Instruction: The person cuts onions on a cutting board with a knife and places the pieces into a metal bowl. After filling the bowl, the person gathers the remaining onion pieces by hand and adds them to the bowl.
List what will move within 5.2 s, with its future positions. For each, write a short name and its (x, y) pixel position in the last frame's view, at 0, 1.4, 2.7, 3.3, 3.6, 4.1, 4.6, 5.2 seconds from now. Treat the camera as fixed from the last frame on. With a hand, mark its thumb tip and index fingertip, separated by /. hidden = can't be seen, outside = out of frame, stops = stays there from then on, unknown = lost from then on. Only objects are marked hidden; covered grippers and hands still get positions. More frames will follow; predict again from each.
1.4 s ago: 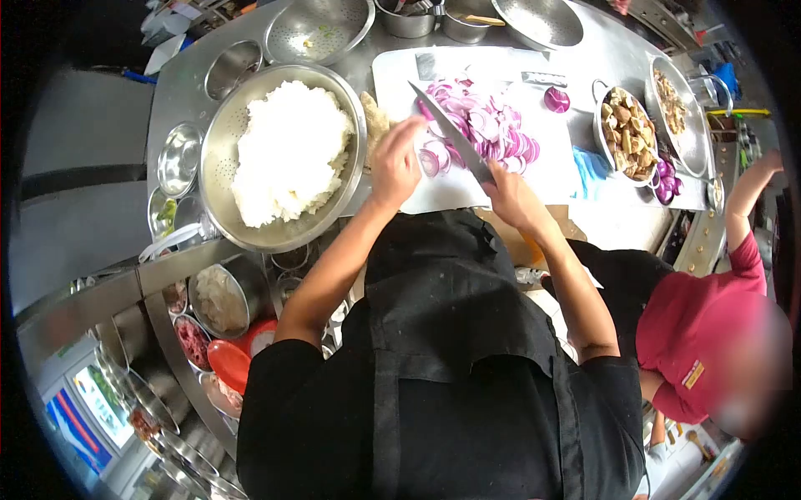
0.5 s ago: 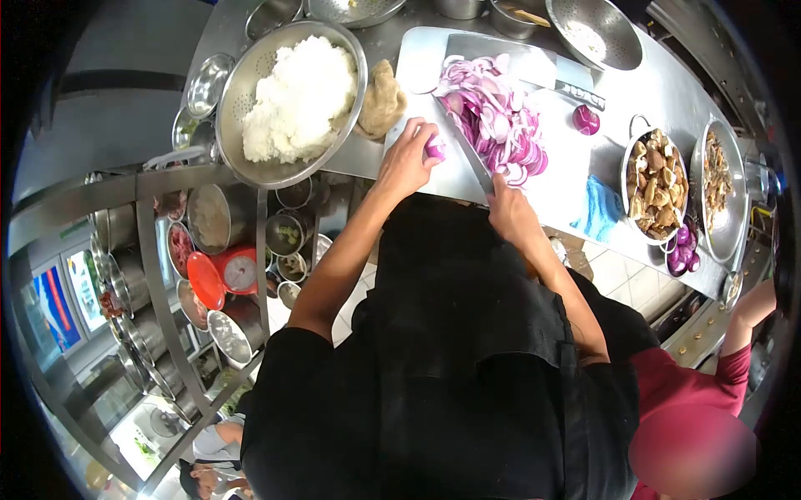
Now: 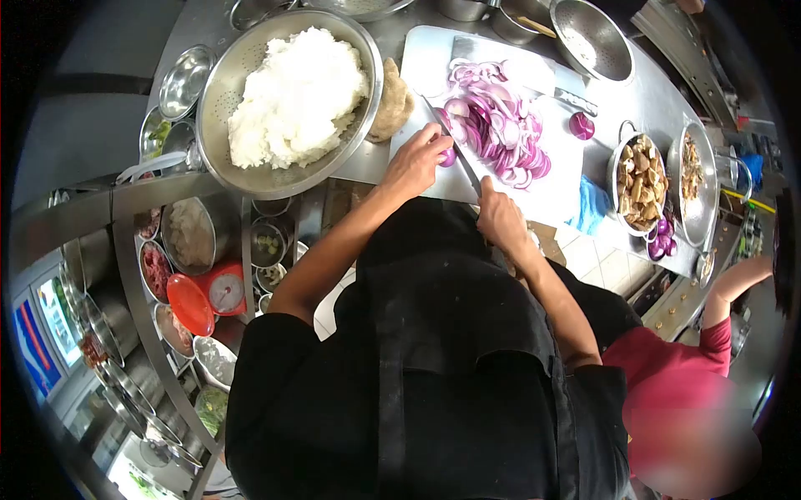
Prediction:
yellow-handled knife: (463, 162) (460, 163) (449, 154) (443, 151) (440, 148) (450, 156) (475, 136) (489, 192)
left hand: (441, 156)/(451, 144) (436, 156)/(443, 147) (432, 160)/(444, 155) (429, 161)/(442, 154) (428, 159)/(440, 152) (430, 155)/(438, 149) (436, 155)/(446, 147) (451, 101)/(462, 98)
right hand: (488, 203)/(490, 189) (476, 206)/(483, 196) (471, 203)/(472, 189) (461, 198)/(462, 182) (456, 195)/(459, 179) (467, 200)/(469, 185) (478, 181)/(486, 170) (513, 240)/(514, 226)

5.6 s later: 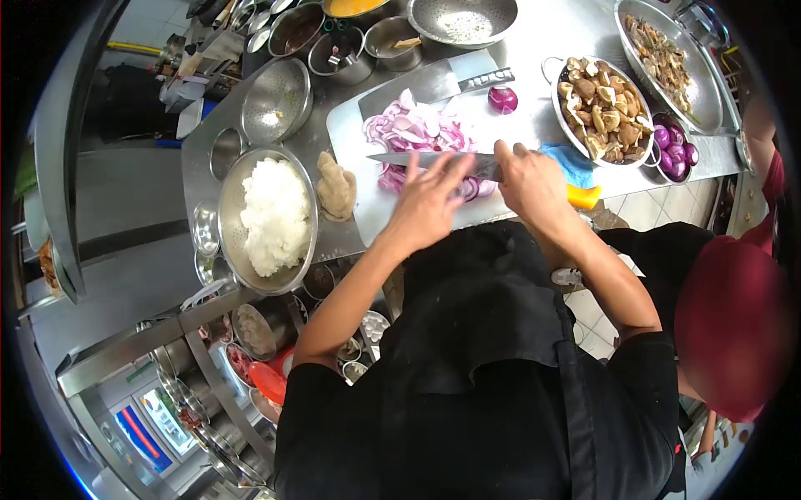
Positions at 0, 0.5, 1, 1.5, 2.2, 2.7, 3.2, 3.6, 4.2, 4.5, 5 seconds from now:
yellow-handled knife: (469, 165) (552, 224) (467, 227) (402, 190) (409, 224) (390, 183) (404, 191) (406, 196) stops
peeled red onion: (503, 99) (505, 101) (342, 132) (354, 187) (387, 198) (390, 199) (394, 202) stops
left hand: (458, 196)/(473, 156) (498, 116)/(514, 88) (354, 128)/(343, 115) (351, 186)/(325, 176) (382, 200)/(380, 190) (381, 196)/(379, 185) (393, 214)/(388, 198) stops
right hand: (511, 174)/(508, 160) (585, 252)/(587, 238) (506, 250)/(504, 241) (425, 215)/(426, 202) (428, 262)/(432, 244) (410, 221)/(410, 204) (439, 227)/(434, 211) (440, 233)/(437, 218) (432, 227)/(428, 212) (430, 231)/(425, 219) (428, 233)/(424, 213)

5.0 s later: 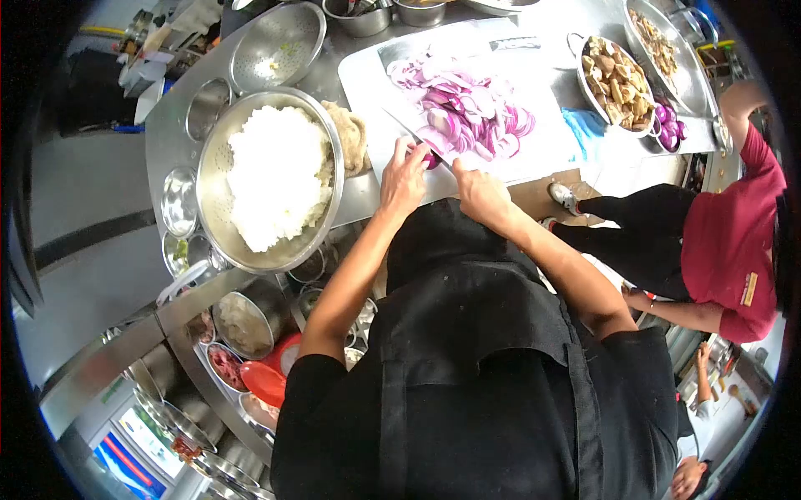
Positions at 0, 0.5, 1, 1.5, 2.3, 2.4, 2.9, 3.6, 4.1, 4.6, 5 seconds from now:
yellow-handled knife: (433, 150) (433, 154) (431, 155) (449, 142) (428, 155) (425, 154) (422, 156) (451, 152) (447, 189) (440, 178) (451, 144)
peeled red onion: (427, 157) (426, 156) (427, 158) (410, 156) (418, 158) (418, 158) (417, 156) (426, 151) hidden hidden hidden
red onion half: hidden hidden hidden hidden hidden hidden hidden hidden (426, 111) (411, 111) (413, 161)
left hand: (425, 167)/(428, 152) (425, 165)/(427, 152) (425, 163)/(425, 154) (414, 160)/(404, 153) (414, 164)/(418, 156) (413, 163)/(418, 154) (411, 164)/(415, 155) (412, 129)/(417, 114) (430, 121)/(431, 108) (420, 115)/(412, 95) (413, 179)/(416, 167)
right hand: (465, 187)/(460, 166) (466, 191)/(460, 173) (464, 191)/(459, 171) (476, 167)/(470, 152) (465, 183)/(457, 165) (461, 180)/(454, 163) (459, 185)/(455, 171) (484, 186)/(480, 173) (478, 213)/(476, 199) (473, 198)/(464, 181) (487, 180)/(483, 160)

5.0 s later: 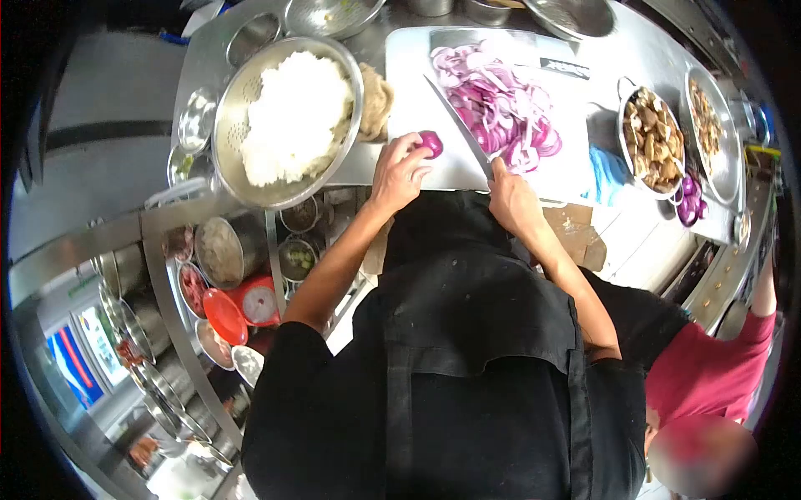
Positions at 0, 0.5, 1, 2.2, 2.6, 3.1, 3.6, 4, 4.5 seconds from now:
yellow-handled knife: (471, 140) (449, 131) (455, 120) (449, 129) (447, 137) (448, 139) (431, 131) (452, 125) (465, 147)
red onion half: (428, 144) (431, 145) (434, 144) (436, 145) (436, 145) (435, 146) (434, 145) (441, 149) (453, 148)
left hand: (423, 161)/(428, 150) (429, 153)/(436, 141) (429, 143)/(439, 133) (426, 147)/(436, 138) (430, 143)/(434, 139) (428, 144)/(434, 138) (431, 147)/(434, 140) (441, 141)/(437, 138) (438, 147)/(449, 143)
right hand: (494, 185)/(496, 165) (469, 171)/(468, 156) (467, 166)/(470, 154) (466, 172)/(466, 162) (462, 175)/(463, 164) (461, 177)/(463, 165) (450, 173)/(455, 160) (481, 172)/(487, 158) (484, 185)/(484, 174)

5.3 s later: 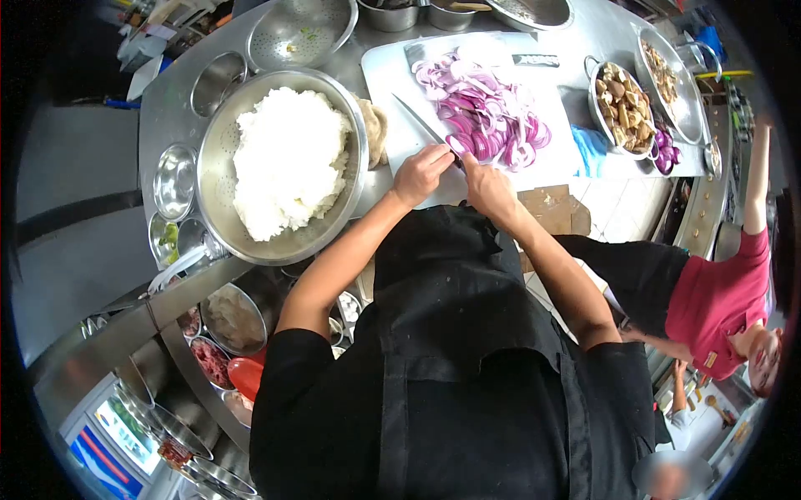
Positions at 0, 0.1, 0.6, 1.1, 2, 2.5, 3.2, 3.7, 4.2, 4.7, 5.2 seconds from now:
yellow-handled knife: (442, 142) (453, 148) (511, 147) (522, 60) (526, 78) stops
pile of sliced red onion: (483, 110) (483, 110) (483, 110) (483, 110) (483, 110) (479, 114) (481, 125) (469, 120) stops
small deep metal bowl: (219, 84) (219, 84) (219, 84) (219, 84) (170, 65) (509, 233) (515, 224) (513, 223) (506, 222) (487, 222) (474, 223)
left hand: (440, 165)/(451, 157) (440, 163)/(451, 154) (474, 161)/(496, 121) (270, 106)/(271, 90) (110, 108)/(116, 104) (485, 233)/(484, 233) (493, 211)/(495, 212) (490, 215)/(491, 215) (481, 217)/(484, 215) (462, 221)/(465, 220) (446, 226)/(451, 222)
right hand: (475, 182)/(473, 168) (482, 181)/(481, 167) (543, 168)/(546, 148) (550, 85)/(544, 67) (539, 131)/(547, 105) (522, 125)/(521, 108) (533, 226)/(529, 211) (528, 158)/(523, 143) (550, 206)/(549, 201) (549, 241)/(552, 244) (542, 202)/(542, 201)

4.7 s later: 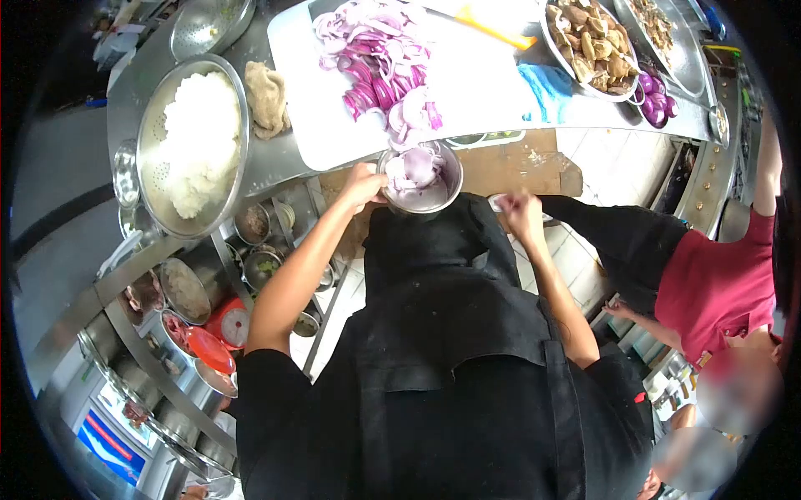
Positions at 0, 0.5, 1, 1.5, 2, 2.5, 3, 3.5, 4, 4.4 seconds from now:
pile of sliced red onion: (379, 66) (379, 66) (379, 66) (379, 66) (385, 75) (373, 82) (370, 81) (358, 76) (374, 84) (367, 102)
small deep metal bowl: (419, 179) (402, 181) (399, 176) (413, 174) (418, 173) (416, 185) (401, 185) (384, 187) (400, 177) (401, 179)
left hand: (387, 179)/(393, 178) (367, 186)/(376, 181) (367, 179)/(371, 175) (381, 178)/(388, 174) (387, 175)/(391, 176) (387, 175)/(391, 179) (374, 181)/(377, 181) (361, 182)/(366, 181) (376, 178)/(382, 180) (380, 177)/(383, 176)
right hand: (498, 200)/(504, 203) (484, 154)/(485, 153) (436, 321)/(438, 322) (521, 241)/(525, 240) (396, 47)/(388, 29) (409, 162)/(407, 133) (378, 104)/(393, 74) (386, 73)/(381, 39) (384, 70)/(389, 53) (395, 152)/(395, 130)

